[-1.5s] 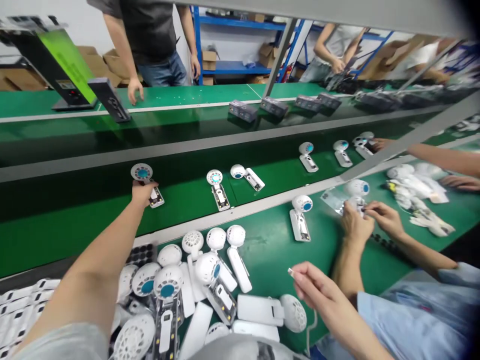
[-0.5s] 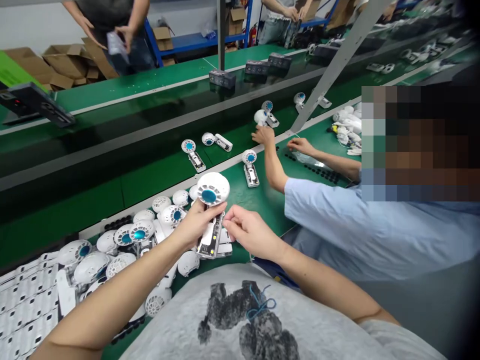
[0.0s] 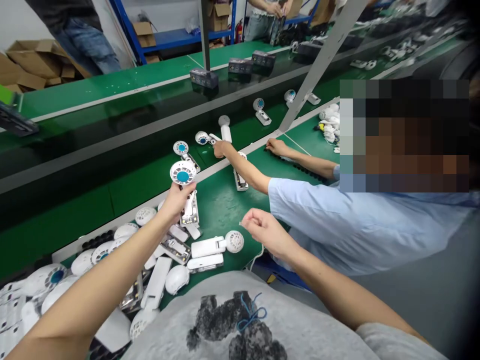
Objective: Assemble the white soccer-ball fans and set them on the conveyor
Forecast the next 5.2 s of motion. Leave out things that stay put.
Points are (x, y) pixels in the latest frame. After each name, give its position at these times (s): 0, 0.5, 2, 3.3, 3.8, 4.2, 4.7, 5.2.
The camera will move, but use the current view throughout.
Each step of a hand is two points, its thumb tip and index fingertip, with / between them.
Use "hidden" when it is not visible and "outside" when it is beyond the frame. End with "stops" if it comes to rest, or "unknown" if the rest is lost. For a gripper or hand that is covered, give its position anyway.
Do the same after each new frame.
white charging cable: (241, 224) (245, 229) (183, 237) (211, 197) (205, 199) (200, 201) (173, 203) (175, 223)
white soccer-ball fan: (186, 192) (222, 177) (225, 172) stops
white soccer-ball fan: (217, 244) (217, 244) (173, 228) (167, 164) (186, 155) stops
white soccer-ball fan: hidden hidden outside outside outside (50, 230) (154, 195) (156, 214)
left hand: (205, 186)/(199, 180) (226, 178)/(218, 170) (154, 201)/(177, 212) (162, 146)/(167, 156) (30, 181)/(34, 181) unknown
right hand: (238, 222)/(243, 228) (245, 226)/(249, 234) (185, 238)/(188, 242) (211, 193)/(216, 203) unknown

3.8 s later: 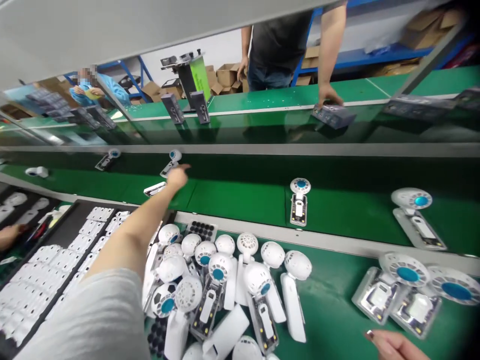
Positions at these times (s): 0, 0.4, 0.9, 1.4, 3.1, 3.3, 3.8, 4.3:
white charging cable: (374, 358) (365, 355) (341, 353) outside (363, 327) (370, 333) outside outside
white soccer-ball fan: (156, 188) (188, 208) (290, 270) outside (312, 195) stops
white soccer-ball fan: (172, 162) (172, 162) (172, 162) (172, 162) (224, 165) (274, 196) hidden hidden

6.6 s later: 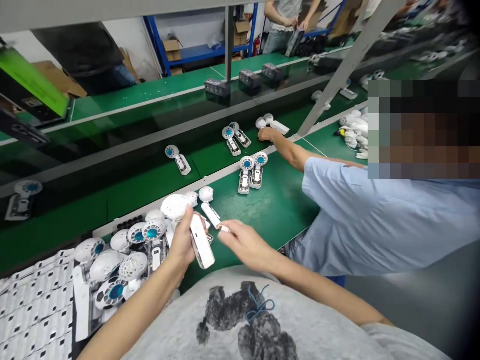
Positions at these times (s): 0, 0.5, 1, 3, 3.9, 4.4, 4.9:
white charging cable: (224, 229) (221, 226) (227, 234) hidden (216, 210) (235, 198) (241, 193)
white soccer-ball fan: (191, 228) (203, 216) (214, 225) (232, 178) stops
white soccer-ball fan: (24, 200) (24, 200) (24, 200) hidden (194, 182) (185, 168) (182, 160)
left hand: (193, 205)/(202, 220) (210, 201)/(214, 207) (225, 215)/(223, 211) unknown
right hand: (217, 238)/(216, 235) (222, 228)/(221, 230) (226, 234)/(227, 238) unknown

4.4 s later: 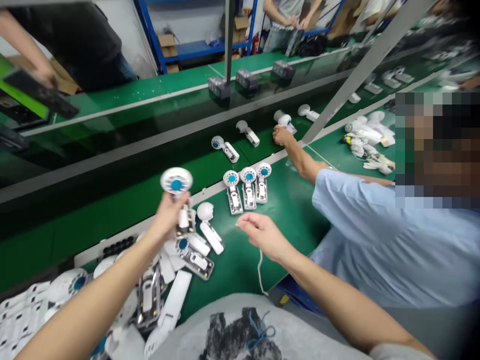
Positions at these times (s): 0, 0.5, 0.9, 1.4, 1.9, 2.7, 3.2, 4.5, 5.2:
white charging cable: (239, 224) (245, 215) (245, 220) (234, 240) (215, 260) (243, 224) (239, 216) (211, 266) (209, 271)
white soccer-ball fan: (180, 200) (177, 184) (175, 175) stops
white soccer-ball fan: (209, 226) (209, 226) (211, 225) (204, 230) (193, 260) (154, 182) (198, 163) stops
white soccer-ball fan: (192, 229) (192, 229) (192, 229) (192, 229) (192, 229) (192, 229) (191, 226) (182, 274) (184, 266)
right hand: (235, 223)/(236, 230) (244, 212)/(244, 219) (246, 218)/(245, 225) (236, 240)/(236, 246) (217, 261)/(220, 269) (244, 220)/(244, 222) (239, 214)/(242, 220) (213, 266)/(216, 269) (208, 269)/(213, 275)

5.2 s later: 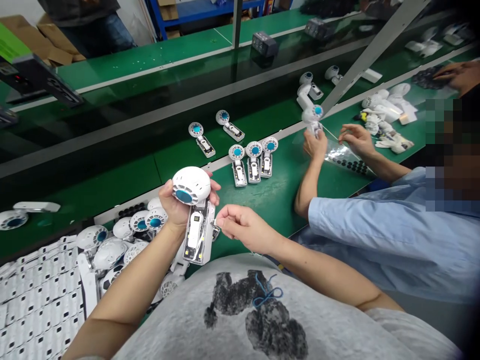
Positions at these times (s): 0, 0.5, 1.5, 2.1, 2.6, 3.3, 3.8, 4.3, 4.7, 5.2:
white charging cable: (217, 222) (216, 226) (265, 181) (247, 180) (234, 180) (217, 196) (218, 204) (213, 197) (215, 181) (233, 177)
white soccer-ball fan: (196, 212) (200, 222) (177, 157) (187, 152) stops
white soccer-ball fan: (26, 213) (26, 213) (26, 213) (26, 213) (88, 159) (192, 182) (202, 201) (198, 190) (201, 167) (165, 148)
left hand: (174, 181)/(211, 176) (194, 194)/(218, 186) (196, 140)/(191, 136) (100, 159)/(100, 157) (97, 153)/(104, 154) (206, 173)/(211, 173) (220, 192)/(220, 193) (216, 187)/(214, 181) (205, 162)/(201, 154) (173, 151)/(171, 149)
right hand: (216, 220)/(220, 226) (215, 227)/(220, 233) (258, 181)/(255, 189) unknown

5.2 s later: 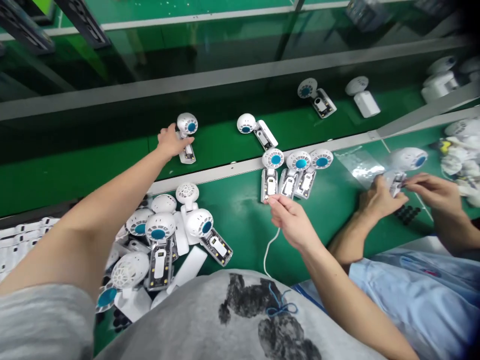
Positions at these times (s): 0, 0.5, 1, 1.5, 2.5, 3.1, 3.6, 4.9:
white charging cable: (270, 199) (235, 236) (232, 280) (245, 272) (246, 271) (243, 276) (250, 258) (260, 242)
white soccer-ball fan: (187, 137) (205, 149) stops
white soccer-ball fan: (208, 236) (214, 229) (208, 238) (235, 252) (219, 254) (233, 269) (241, 253) (268, 199)
white soccer-ball fan: (185, 274) (185, 274) (185, 274) (185, 274) (185, 274) (185, 274) (185, 274) (205, 252)
left hand: (195, 139)/(191, 135) (209, 235)/(210, 206) (192, 208)/(218, 205) (213, 217)/(228, 228) (190, 209)/(232, 237) (240, 243)/(242, 238) (258, 238)/(246, 234) (215, 252)/(204, 231)
right hand: (268, 199)/(265, 204) (237, 236)/(234, 238) (235, 284)/(231, 285) (239, 259)/(241, 256) (247, 278)/(245, 278) (242, 280)/(246, 287) (254, 261)/(257, 266) (256, 247)/(256, 244)

